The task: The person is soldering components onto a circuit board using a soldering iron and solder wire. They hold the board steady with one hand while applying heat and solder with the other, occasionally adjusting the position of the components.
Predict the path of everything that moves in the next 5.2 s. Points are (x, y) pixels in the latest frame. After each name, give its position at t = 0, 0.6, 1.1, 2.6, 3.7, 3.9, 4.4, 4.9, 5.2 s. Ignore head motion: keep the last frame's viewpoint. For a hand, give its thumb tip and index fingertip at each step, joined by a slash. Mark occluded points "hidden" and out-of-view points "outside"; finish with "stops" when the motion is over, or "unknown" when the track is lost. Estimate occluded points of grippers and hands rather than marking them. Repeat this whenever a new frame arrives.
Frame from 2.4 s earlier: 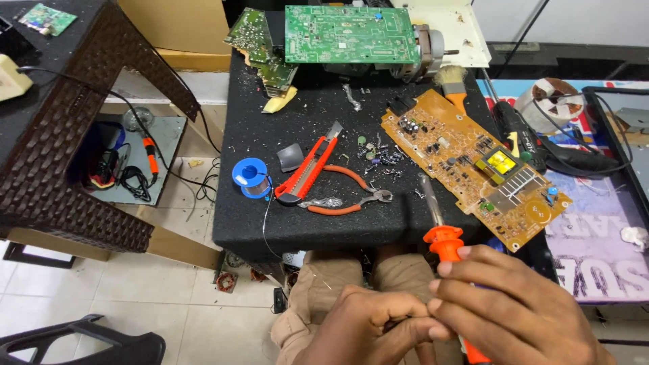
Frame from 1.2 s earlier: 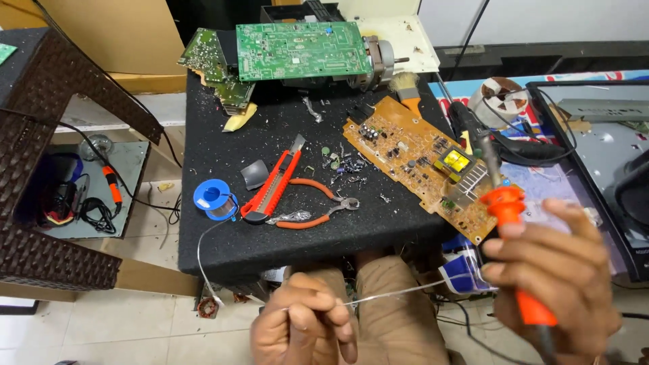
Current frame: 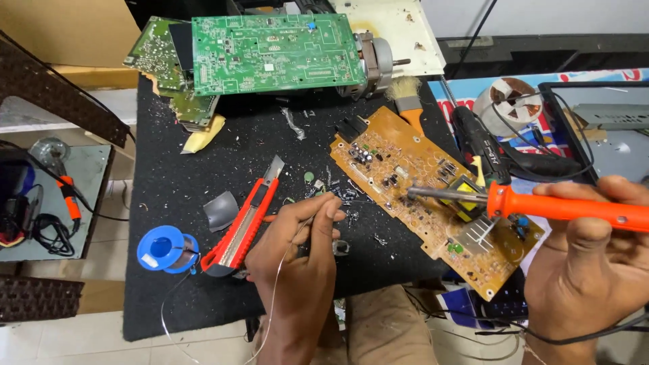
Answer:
orange soldering iron: (532, 206) (500, 178) (491, 176) (491, 185) stops
silver solder wire: (266, 335) (253, 349) (258, 352) (263, 351) (266, 350) stops
right hand: (591, 221)/(610, 185) (537, 172)/(552, 155) (529, 167)/(537, 153) (523, 183)/(541, 158) (522, 186)/(542, 161) stops

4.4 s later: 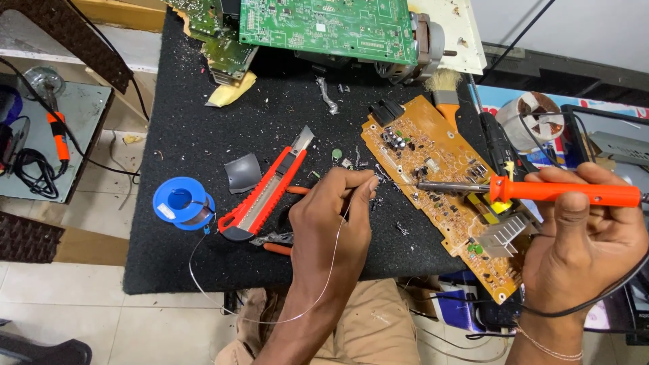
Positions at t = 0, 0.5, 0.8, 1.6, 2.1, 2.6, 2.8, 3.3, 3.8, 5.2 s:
silver solder wire: (288, 320) (290, 319) (289, 318) (292, 318) (293, 317) (294, 314) (295, 314) (296, 312) (301, 309) (316, 293)
left hand: (374, 182)/(370, 181) (375, 183)/(373, 185) (377, 184)/(375, 183) (379, 184)/(381, 188) (380, 186)/(381, 188) (384, 182)/(385, 188) (383, 183)/(382, 189) (381, 183)/(383, 188) (389, 182)/(390, 187) (404, 179)/(404, 186)

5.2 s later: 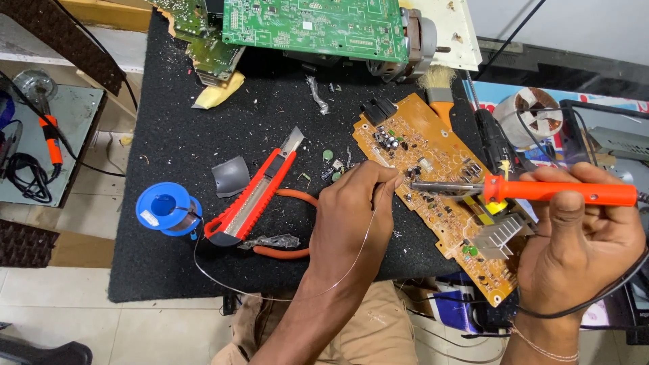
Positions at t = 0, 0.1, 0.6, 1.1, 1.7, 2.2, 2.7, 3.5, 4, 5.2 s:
silver solder wire: (304, 298) (304, 298) (306, 298) (307, 297) (310, 295) (313, 290) (316, 289) (317, 286) (317, 285) (307, 323)
left hand: (394, 180)/(394, 187) (397, 180)/(393, 189) (400, 182)/(399, 185) (400, 182)/(398, 186) (402, 181)/(399, 189) (403, 182)/(397, 188) (403, 183)/(398, 188) (403, 184)/(401, 185) (404, 185)/(404, 186) (411, 206)/(414, 187)

